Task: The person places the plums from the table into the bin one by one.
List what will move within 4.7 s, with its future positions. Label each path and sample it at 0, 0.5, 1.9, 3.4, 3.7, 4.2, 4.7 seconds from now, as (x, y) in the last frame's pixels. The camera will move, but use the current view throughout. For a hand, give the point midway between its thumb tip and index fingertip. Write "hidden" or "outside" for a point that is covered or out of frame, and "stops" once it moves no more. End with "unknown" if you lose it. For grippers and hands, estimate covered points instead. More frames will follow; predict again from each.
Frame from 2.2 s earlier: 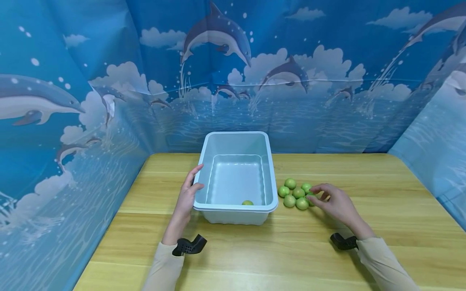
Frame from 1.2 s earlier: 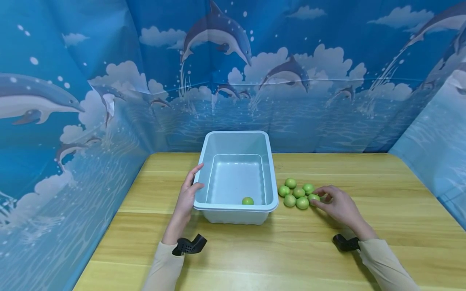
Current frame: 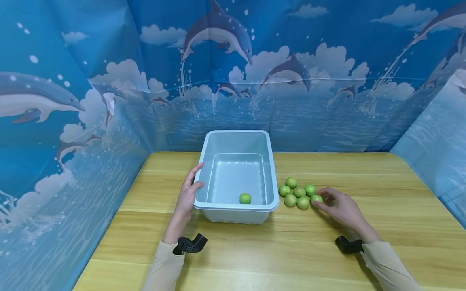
green plum: (317, 200) (318, 199) (316, 191) (312, 189) (311, 188) (307, 185) (298, 184)
right hand: (322, 198) (324, 197) (321, 189) (317, 189) (316, 187) (311, 184) (303, 185)

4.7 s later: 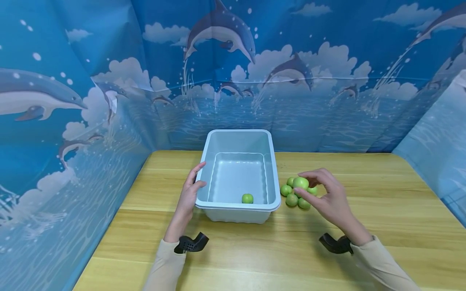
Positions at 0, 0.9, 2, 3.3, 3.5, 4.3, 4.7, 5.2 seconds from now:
green plum: (301, 184) (287, 182) (273, 179) (261, 180) (261, 180) (259, 182) (259, 191) (259, 202)
right hand: (306, 185) (291, 184) (277, 180) (268, 182) (268, 182) (266, 184) (267, 183) (272, 181)

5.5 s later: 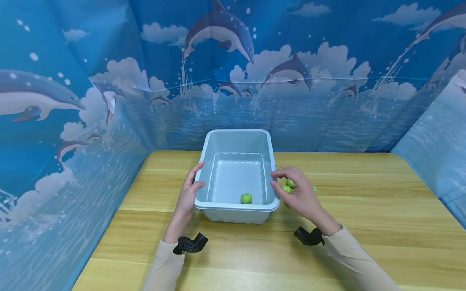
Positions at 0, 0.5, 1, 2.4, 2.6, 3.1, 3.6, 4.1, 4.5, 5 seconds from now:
right hand: (279, 180) (293, 180) (302, 184) (306, 199) (306, 199) (307, 201) (308, 203) stops

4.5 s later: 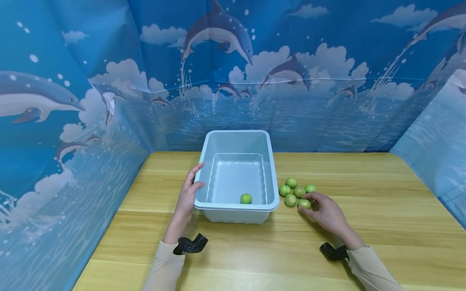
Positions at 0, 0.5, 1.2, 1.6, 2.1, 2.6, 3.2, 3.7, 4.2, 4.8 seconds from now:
green plum: (304, 205) (304, 206) (305, 206) (305, 205) (307, 204) (307, 202) (306, 199) (305, 197) (304, 195) (299, 193)
right hand: (308, 204) (307, 205) (307, 204) (308, 204) (309, 202) (310, 201) (309, 199) (307, 196) (306, 194) (303, 192)

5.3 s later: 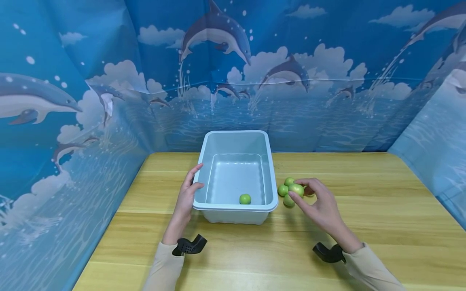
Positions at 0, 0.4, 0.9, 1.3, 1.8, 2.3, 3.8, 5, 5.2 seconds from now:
green plum: (296, 191) (294, 189) (290, 188) (288, 188) (283, 188) (276, 186) (260, 184) (258, 184) (217, 177)
right hand: (300, 189) (298, 189) (294, 188) (292, 187) (288, 187) (281, 185) (266, 183) stops

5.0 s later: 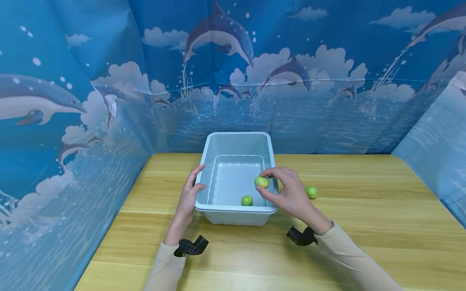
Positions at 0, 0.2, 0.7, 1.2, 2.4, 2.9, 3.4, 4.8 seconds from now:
green plum: (261, 183) (221, 176) stops
right hand: (266, 184) (268, 183) (283, 179) (295, 180) (297, 196) (297, 199) (296, 201) (296, 205)

